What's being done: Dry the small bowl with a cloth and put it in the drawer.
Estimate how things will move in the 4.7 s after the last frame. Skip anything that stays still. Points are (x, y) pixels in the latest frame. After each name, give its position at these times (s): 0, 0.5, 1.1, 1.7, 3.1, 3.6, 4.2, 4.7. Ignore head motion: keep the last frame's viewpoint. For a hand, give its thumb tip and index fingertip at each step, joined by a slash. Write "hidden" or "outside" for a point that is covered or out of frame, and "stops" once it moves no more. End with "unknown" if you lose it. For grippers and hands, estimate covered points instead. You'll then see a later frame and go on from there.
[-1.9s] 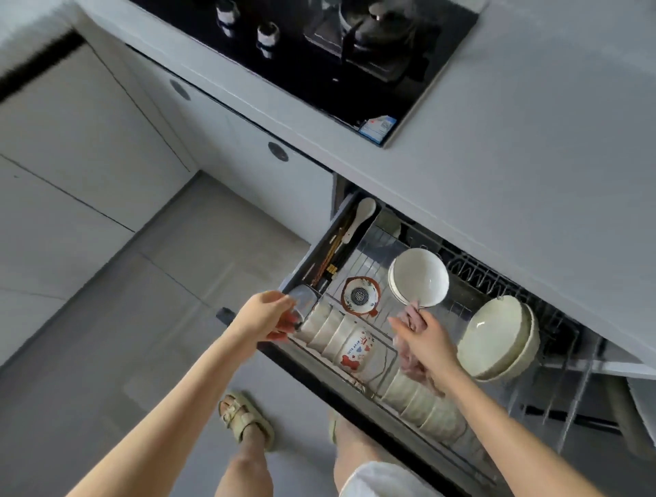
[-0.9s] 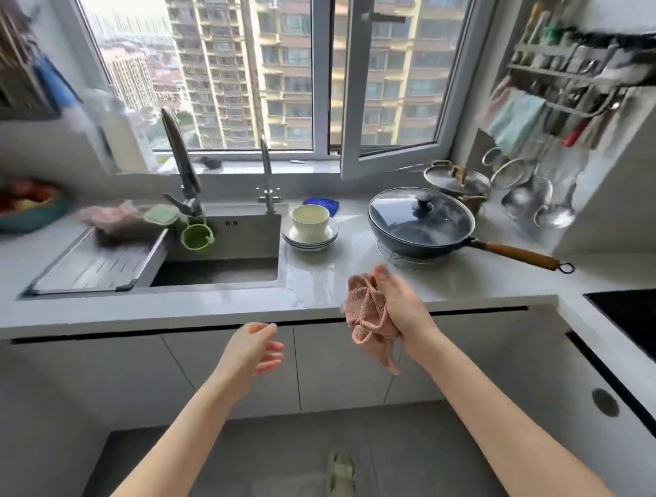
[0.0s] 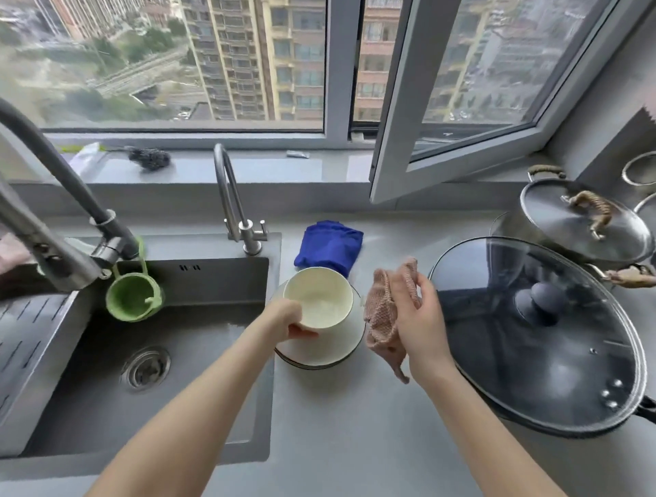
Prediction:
pink cloth: (385, 316) (371, 297) (351, 315) (331, 286) (245, 363) (283, 331) (280, 340) (299, 323)
small cream bowl: (318, 298) (317, 295) (315, 281) (294, 325) (273, 343) (270, 342) (281, 332) (278, 286)
left hand: (291, 319)/(297, 301) (292, 291)/(303, 268) (311, 257)/(306, 271) (297, 281)/(297, 309) (269, 293)/(265, 324) (268, 290)/(282, 322) (266, 279)/(277, 316) (256, 274)/(264, 257)
right hand: (392, 270)/(394, 269) (376, 255)/(380, 259) (292, 285)/(291, 274) (318, 295)/(324, 318) (232, 384)/(222, 351) (309, 360)/(293, 370) (264, 312)/(282, 231) (295, 307)/(304, 298)

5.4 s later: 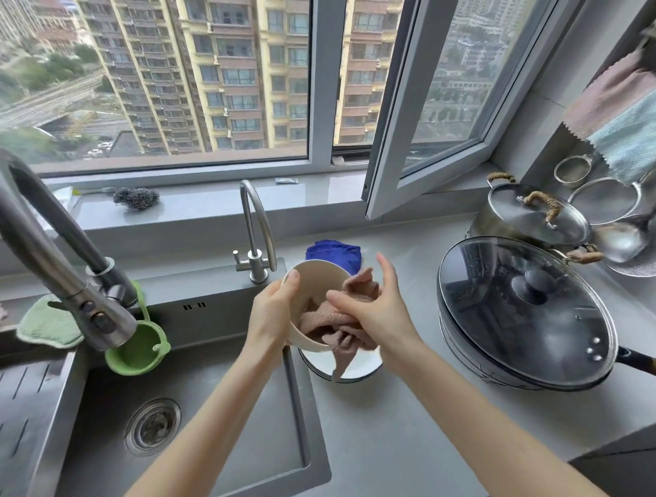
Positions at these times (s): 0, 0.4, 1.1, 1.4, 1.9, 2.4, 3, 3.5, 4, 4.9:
pink cloth: (340, 323) (333, 318) (406, 277) (382, 257) (386, 326) (391, 321) (393, 363) (486, 452) outside hidden
small cream bowl: (320, 302) (325, 309) (333, 302) (351, 295) (353, 267) (356, 280) (368, 304) (436, 403) outside hidden
left hand: (299, 270)/(315, 278) (311, 264)/(322, 281) (317, 299)/(333, 290) (334, 331)/(356, 311) (315, 284)/(328, 254) (345, 277)/(339, 223) (357, 290)/(355, 255) (424, 362)/(433, 368) outside unknown
right hand: (325, 289)/(359, 252) (311, 349)/(305, 324) (433, 245)/(410, 238) (397, 235)/(370, 226) (387, 245)/(346, 253) (365, 269)/(376, 245) (383, 305)/(390, 283) (454, 377)/(476, 364) outside unknown

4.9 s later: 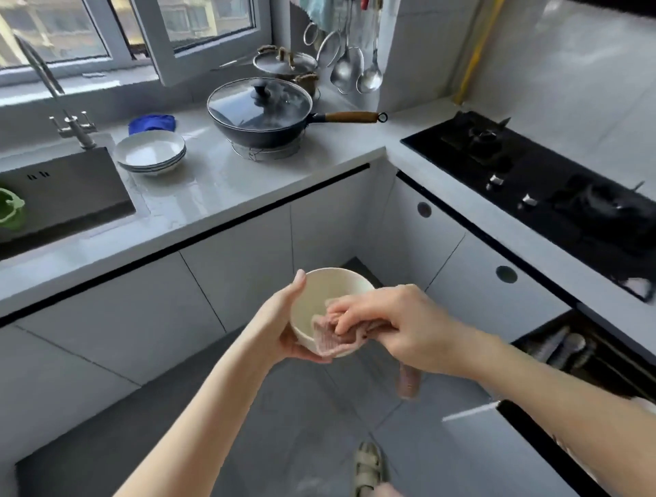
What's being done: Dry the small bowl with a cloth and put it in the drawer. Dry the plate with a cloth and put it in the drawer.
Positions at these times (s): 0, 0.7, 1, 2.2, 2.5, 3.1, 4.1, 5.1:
pink cloth: (343, 333) outside outside outside outside outside (249, 156) (175, 108)
small cream bowl: (332, 310) outside outside outside outside hidden hidden hidden
left hand: (308, 272)/(325, 297) outside outside outside outside (646, 347)/(627, 354) (218, 176)/(223, 173) (130, 169)/(128, 168)
right hand: (379, 324)/(335, 323) outside outside outside outside outside/(651, 322) (248, 148)/(248, 133) (171, 106)/(174, 95)

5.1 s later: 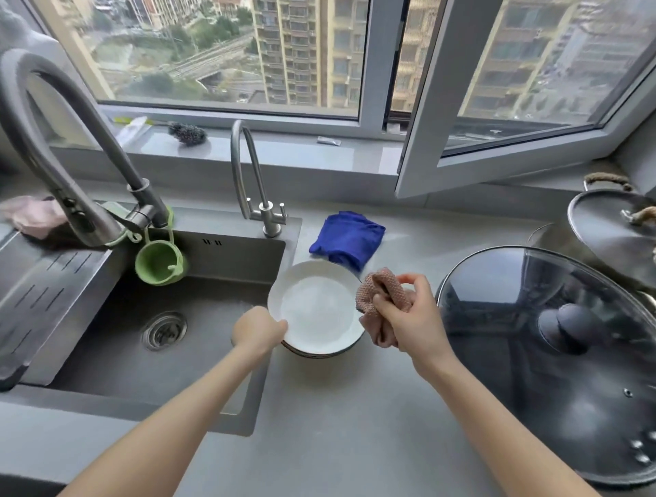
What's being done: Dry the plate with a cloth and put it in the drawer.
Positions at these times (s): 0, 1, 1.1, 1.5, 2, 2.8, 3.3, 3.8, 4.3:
pink cloth: (379, 304) (330, 268) (302, 255) (307, 296) (276, 344) (219, 322) (347, 282) (312, 299) (335, 284)
white dark-rimmed plate: (318, 306) (297, 281) (295, 283) (266, 297) (249, 304) (254, 310) (223, 328) (238, 330) (252, 267)
left hand: (275, 323)/(268, 333) (291, 237)/(296, 242) (289, 236)/(297, 252) (267, 247)/(271, 265) (254, 246)/(262, 257) (258, 248)/(266, 263) (227, 272)/(250, 285) (252, 259)/(259, 271) (222, 268)/(233, 263)
right hand: (376, 295)/(392, 284) (327, 262)/(334, 248) (285, 258)/(284, 245) (302, 305)/(299, 294) (286, 361)/(256, 340) (211, 303)/(245, 260) (366, 257)/(341, 257) (308, 295)/(297, 265) (333, 285)/(345, 269)

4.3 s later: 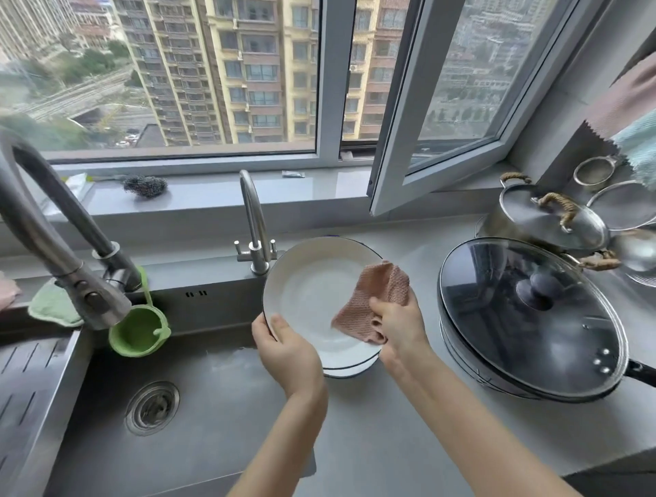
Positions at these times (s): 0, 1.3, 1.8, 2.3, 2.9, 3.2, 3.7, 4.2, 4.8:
pink cloth: (371, 302) (369, 301) (371, 304) (439, 312) (466, 369) (640, 444) outside hidden hidden
white dark-rimmed plate: (328, 303) (344, 348) (329, 293) (348, 341) (420, 460) outside outside hidden hidden
left hand: (272, 313)/(281, 306) (324, 288)/(311, 291) (279, 285)/(287, 298) (297, 295)/(301, 317) (382, 351)/(358, 378) (485, 432)/(470, 479) outside unknown
right hand: (368, 303)/(377, 287) (369, 307)/(348, 274) (345, 323)/(357, 308) (410, 327)/(437, 283) (464, 387)/(448, 362) (626, 491)/(613, 491) outside unknown

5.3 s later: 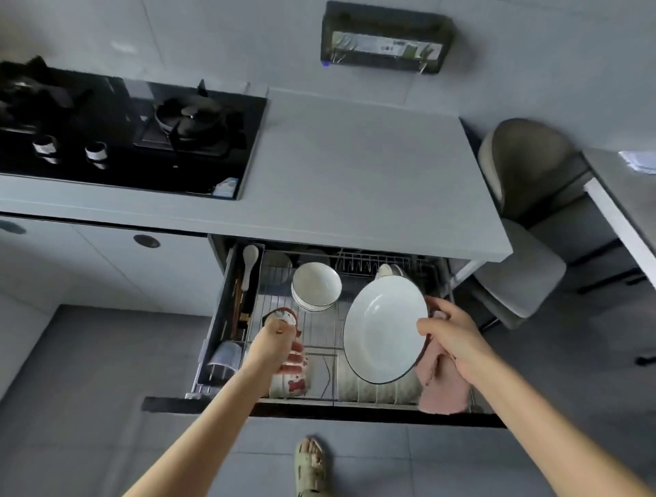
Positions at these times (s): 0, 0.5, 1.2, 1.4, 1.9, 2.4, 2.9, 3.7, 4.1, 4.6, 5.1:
pink cloth: (443, 379) (487, 348) (440, 323) (432, 316) (424, 318) (404, 294) (117, 274) hidden outside outside outside
white dark-rimmed plate: (385, 329) (446, 315) (411, 299) (410, 298) (413, 299) (397, 257) hidden hidden hidden hidden hidden
left hand: (293, 329)/(299, 333) (318, 299)/(322, 303) (308, 298)/(317, 297) (307, 301)/(317, 300) (311, 301)/(319, 301) (313, 297)/(315, 286) (121, 290)/(109, 269) unknown
right hand: (420, 332)/(412, 302) (466, 309)/(464, 295) (417, 292)/(419, 279) (413, 292)/(414, 278) (413, 301)/(419, 283) (391, 290)/(387, 257) (99, 276)/(82, 243) unknown

